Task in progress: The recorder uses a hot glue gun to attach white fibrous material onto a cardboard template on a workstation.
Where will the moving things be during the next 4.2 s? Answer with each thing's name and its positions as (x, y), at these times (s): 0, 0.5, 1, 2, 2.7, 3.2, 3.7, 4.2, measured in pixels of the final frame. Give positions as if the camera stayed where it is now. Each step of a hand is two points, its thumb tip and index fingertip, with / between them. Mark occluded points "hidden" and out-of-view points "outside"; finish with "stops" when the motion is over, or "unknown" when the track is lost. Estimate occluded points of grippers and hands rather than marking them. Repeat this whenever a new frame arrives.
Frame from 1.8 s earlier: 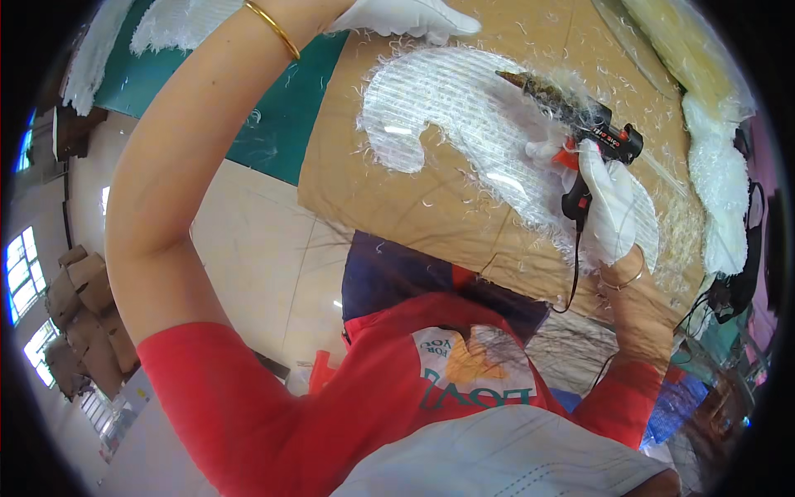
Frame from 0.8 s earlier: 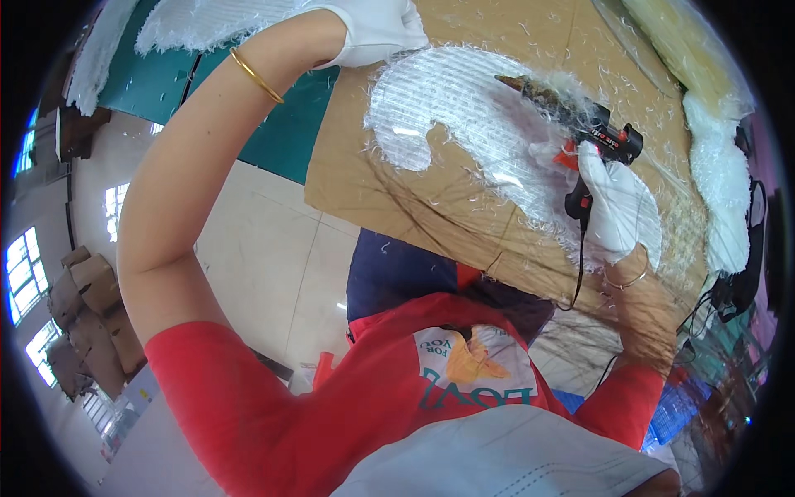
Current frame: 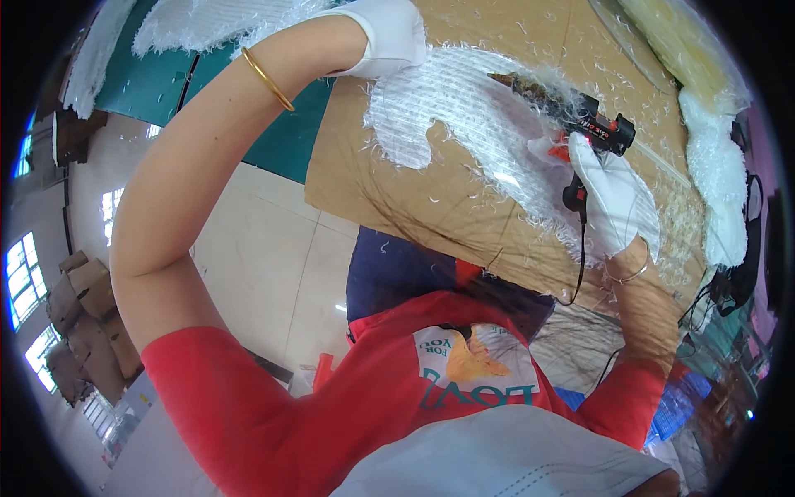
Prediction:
black hot glue gun: (578, 116) (578, 119) (574, 120) (523, 66) (552, 76) (552, 71) (581, 88) (587, 86)
white fuzzy wing-shaped piece: (504, 137) (508, 141) (511, 135) (506, 140) (516, 138) (513, 137) (520, 141) (520, 139)
left hand: (414, 52)/(391, 54) (452, 47)/(437, 36) (447, 18)/(431, 19) (449, 164)/(438, 122) (453, 169)/(450, 116) (457, 175)/(449, 119) (454, 173)/(451, 116) (450, 174)/(450, 120)
right hand: (565, 132)/(547, 143) (556, 141)/(538, 149) (553, 145)/(542, 142) (500, 91)/(512, 106) (527, 98)/(541, 126) (524, 93)/(546, 131) (552, 110)/(573, 150) (559, 108)/(575, 149)

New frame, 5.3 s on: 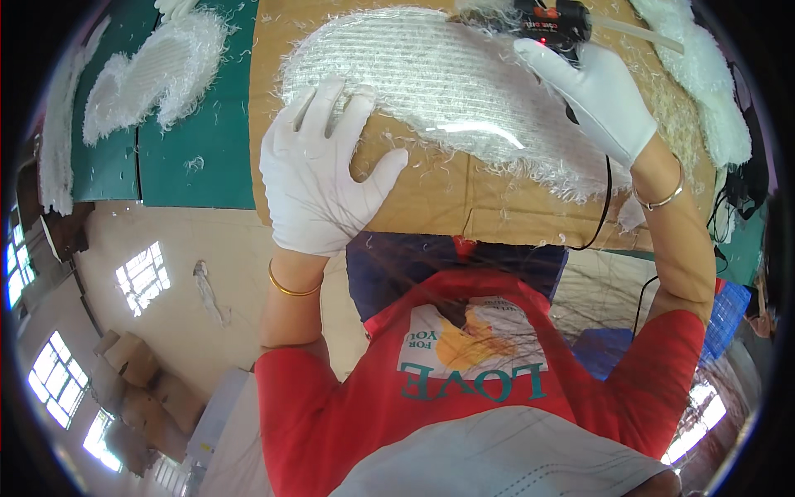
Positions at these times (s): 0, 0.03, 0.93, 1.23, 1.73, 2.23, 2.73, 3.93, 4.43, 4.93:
black hot glue gun: (538, 21) (543, 24) (555, 32) (536, 28) (557, 42) (576, 66) (575, 76) (592, 106) (595, 111) (604, 108)
white fuzzy wing-shaped piece: (463, 88) (464, 88) (477, 93) (480, 93) (484, 96) (487, 99) (492, 103) (499, 110) stops
right hand: (515, 52)/(555, 88) (520, 54)/(558, 90) (535, 61)/(550, 72) (528, 83)/(526, 46) (547, 78)/(553, 75) (562, 98)/(564, 93) (565, 118)/(573, 111) (581, 138)/(581, 114) (582, 143)/(585, 123) (593, 136)/(594, 131)

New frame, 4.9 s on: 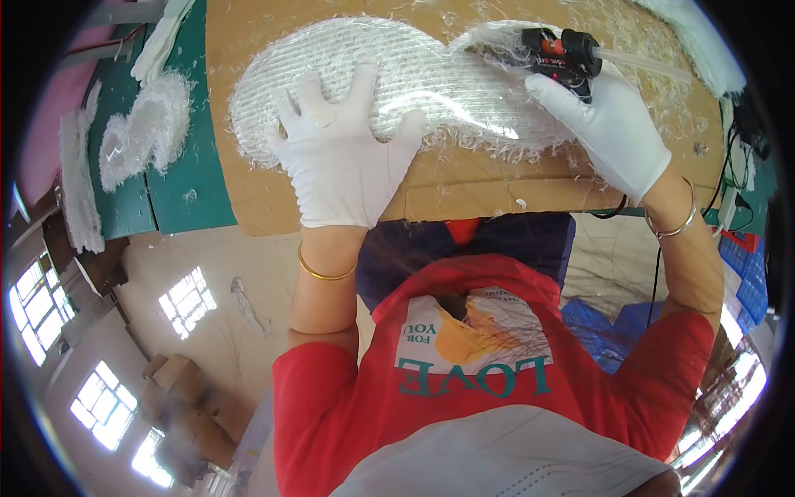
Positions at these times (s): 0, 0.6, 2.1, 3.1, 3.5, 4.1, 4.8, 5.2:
black hot glue gun: (547, 52) (556, 51) (566, 60) (636, 80) (639, 74) (599, 68) stops
white fuzzy wing-shaped piece: (432, 89) (433, 89) (434, 89) (455, 65) (443, 86) stops
left hand: (412, 117)/(370, 63) (411, 118)/(369, 62) (410, 119)/(368, 60) (469, 168)/(496, 94) (474, 201)/(481, 136) (446, 4)/outside (471, 65)/(455, 56) (461, 2)/outside
right hand: (535, 85)/(550, 82) (537, 86)/(546, 74) (544, 86)/(557, 95) (639, 84)/(599, 70) (637, 83)/(593, 71) (606, 75)/(563, 62) (606, 80)/(568, 63) (611, 79)/(570, 60)

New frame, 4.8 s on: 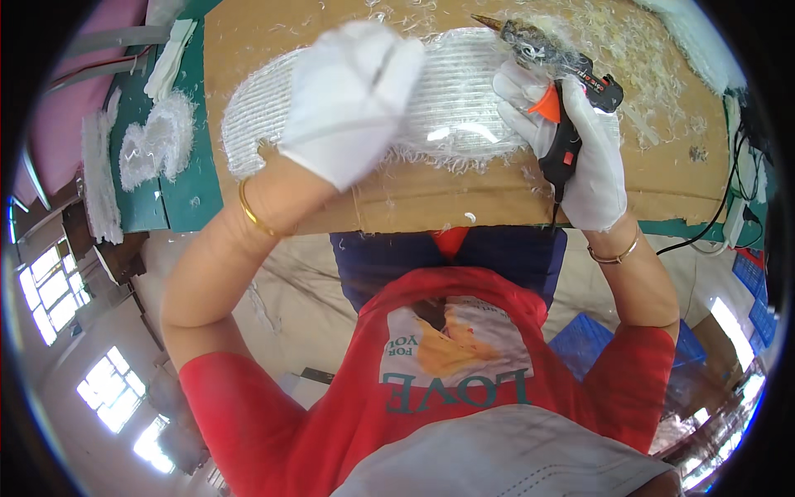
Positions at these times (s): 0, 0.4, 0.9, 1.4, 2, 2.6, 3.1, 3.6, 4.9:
black hot glue gun: (568, 72) (567, 71) (573, 71) (567, 67) (567, 81) (565, 84) (557, 83) (545, 59) (541, 65)
white fuzzy wing-shaped piece: (427, 99) (427, 99) (427, 99) (397, 112) (411, 116) (405, 116) (400, 114) (411, 108) (416, 113)
left hand: (415, 82)/(408, 73) (383, 25)/outside (360, 49)/(366, 2) (383, 94)/(379, 55) (379, 90)/(381, 75) (382, 83)/(380, 72) (370, 94)/(387, 85) (382, 103)/(407, 70) (357, 97)/(353, 46)
right hand: (567, 80)/(527, 66) (574, 78)/(531, 63) (576, 77)/(536, 60) (579, 78)/(540, 70) (558, 105)/(545, 114) (547, 110)/(536, 111) (535, 112)/(524, 116) (530, 71)/(503, 72) (537, 79)/(509, 99)

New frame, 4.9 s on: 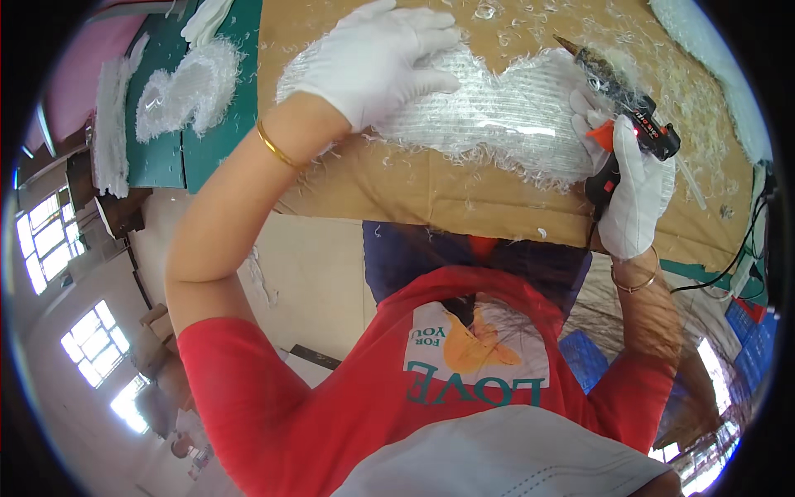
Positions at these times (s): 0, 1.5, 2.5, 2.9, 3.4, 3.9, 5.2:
black hot glue gun: (626, 106) (631, 105) (673, 104) (376, 39) (373, 43) (369, 57) (361, 54)
white fuzzy wing-shaped piece: (478, 112) (471, 93) stops
left hand: (448, 85)/(454, 31) (369, 44)/(352, 12) (336, 83)/(284, 55) (328, 129)/(319, 151) (326, 155)/(311, 152) (357, 188)/(338, 170) (333, 195)/(320, 183)
right hand: (622, 119)/(588, 127) (626, 116)/(605, 107) (668, 132)/(641, 116) (364, 66)/(385, 80) (360, 78)/(384, 90) (365, 92)/(388, 98) (360, 90)/(382, 91)

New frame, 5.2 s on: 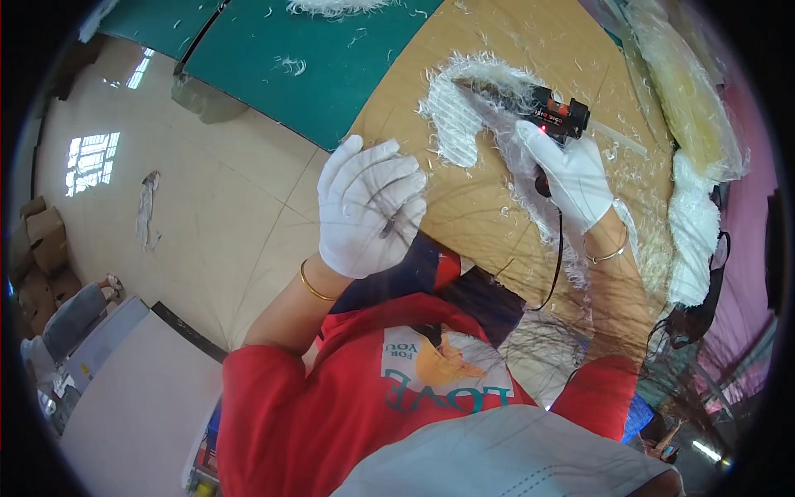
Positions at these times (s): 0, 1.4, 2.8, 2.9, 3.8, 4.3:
black hot glue gun: (537, 107) (536, 112) (528, 112) (525, 111) (525, 122) (544, 108)
left hand: (412, 193)/(419, 177) (397, 193)/(418, 181) (395, 192)/(414, 181) (394, 193)/(414, 181) (410, 197)/(426, 173) (411, 191)/(429, 165)
right hand: (514, 130)/(517, 141) (524, 141)/(526, 135) (521, 145)/(531, 132) (521, 149)/(528, 132) (519, 168)/(514, 127) (536, 151)/(539, 118)

